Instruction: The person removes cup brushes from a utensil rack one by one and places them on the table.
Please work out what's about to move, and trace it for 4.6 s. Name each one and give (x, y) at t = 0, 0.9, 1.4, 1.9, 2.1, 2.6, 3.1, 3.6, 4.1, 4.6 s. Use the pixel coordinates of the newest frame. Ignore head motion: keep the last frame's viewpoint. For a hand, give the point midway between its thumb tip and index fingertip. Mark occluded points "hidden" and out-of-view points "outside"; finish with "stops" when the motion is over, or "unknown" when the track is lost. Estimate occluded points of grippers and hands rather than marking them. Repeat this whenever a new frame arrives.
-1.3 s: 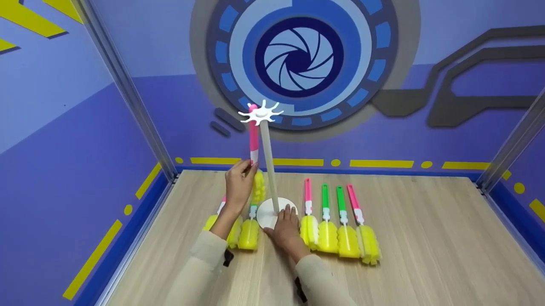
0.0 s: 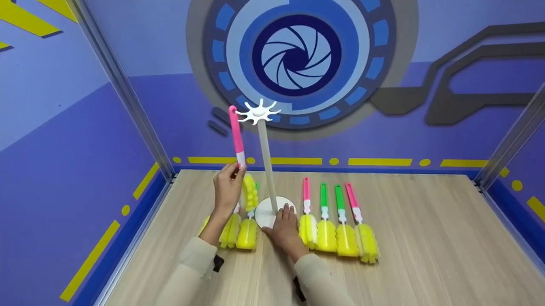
pink-handled yellow sponge cup brush: (241, 161) (220, 172) (207, 179) (196, 185) (194, 188) (189, 190) (189, 203) (200, 208) (210, 210) (208, 208)
left hand: (249, 169) (227, 180) (214, 184) (201, 188) (199, 192) (194, 192) (196, 204) (204, 210) (212, 211) (211, 208)

